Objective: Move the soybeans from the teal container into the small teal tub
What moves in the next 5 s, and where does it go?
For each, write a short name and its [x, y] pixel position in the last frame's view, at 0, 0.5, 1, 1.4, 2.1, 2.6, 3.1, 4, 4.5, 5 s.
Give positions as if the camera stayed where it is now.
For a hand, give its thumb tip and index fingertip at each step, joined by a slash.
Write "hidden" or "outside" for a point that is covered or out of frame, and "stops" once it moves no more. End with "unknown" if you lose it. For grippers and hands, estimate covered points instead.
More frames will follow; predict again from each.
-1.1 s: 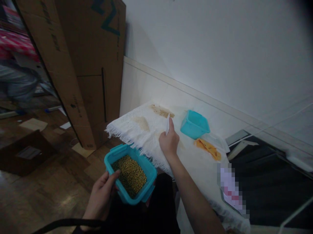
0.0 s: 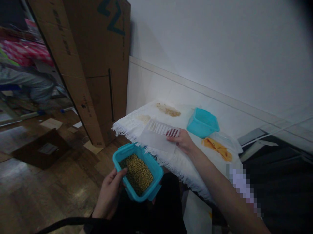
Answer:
teal container of beans: [138, 173] [140, 173] [141, 175] [143, 175] [144, 175] [149, 178] [151, 181] [152, 182] stops
white slotted scraper: [160, 135] [153, 117] [163, 112] [163, 114] [162, 117] [194, 129] [194, 133] [188, 138] [187, 139] [186, 141]
left hand: [128, 169]/[129, 169] [130, 169]/[131, 168] [131, 170]/[132, 169] [132, 170]/[133, 169] [136, 171]/[134, 168] [142, 174]/[138, 175] [142, 175]/[139, 176] [144, 176]/[141, 176] [145, 177]/[143, 173] [145, 177]/[143, 177]
right hand: [168, 140]/[167, 133] [158, 119]/[157, 114] [167, 112]/[167, 109] [167, 118]/[167, 115] [170, 118]/[169, 113] [201, 133]/[200, 131] [199, 136]/[198, 135] [195, 142]/[193, 140] [195, 143]/[193, 142] [194, 144]/[193, 142]

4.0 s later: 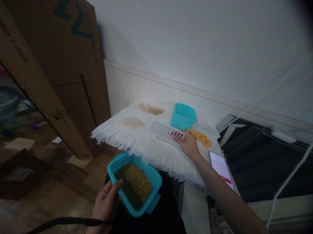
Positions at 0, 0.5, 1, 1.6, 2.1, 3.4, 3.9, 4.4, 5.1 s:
white slotted scraper: [167, 133] [166, 135] [165, 136] [164, 141] [159, 157] [170, 127] [153, 120] [138, 110] [144, 122]
pile of white rice: [132, 122] [132, 122] [132, 122] [132, 122] [132, 122] [132, 122] [132, 122] [125, 121] [118, 120]
left hand: [125, 180]/[124, 181] [127, 181]/[126, 177] [126, 181]/[125, 181] [125, 180]/[126, 180] [126, 180]/[126, 181] [118, 180]/[118, 185] [115, 180]/[115, 186] [117, 178]/[118, 181] [119, 179]/[121, 182]
right hand: [173, 136]/[172, 135] [173, 137]/[172, 136] [172, 138]/[171, 137] [172, 143]/[170, 142] [169, 159]/[164, 156] [170, 136]/[170, 139] [153, 130]/[154, 130] [135, 122]/[135, 121] [151, 120]/[152, 120]

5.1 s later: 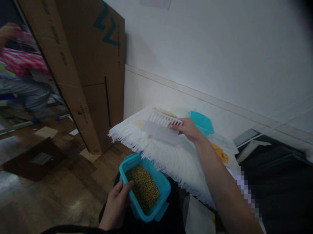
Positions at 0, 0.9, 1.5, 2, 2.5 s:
teal container of beans: [145, 188] [148, 186] [149, 189] [150, 189] [152, 192]
white slotted scraper: [162, 127] [146, 122] [159, 113] [150, 117] [148, 120]
left hand: [135, 180]/[135, 183] [137, 182]/[138, 188] [137, 184]/[138, 189] [137, 184]/[138, 187] [138, 186]/[139, 192]
right hand: [170, 126]/[169, 126] [154, 120]/[153, 119] [163, 114]/[164, 115] [156, 121]/[156, 122] [156, 121]/[153, 121]

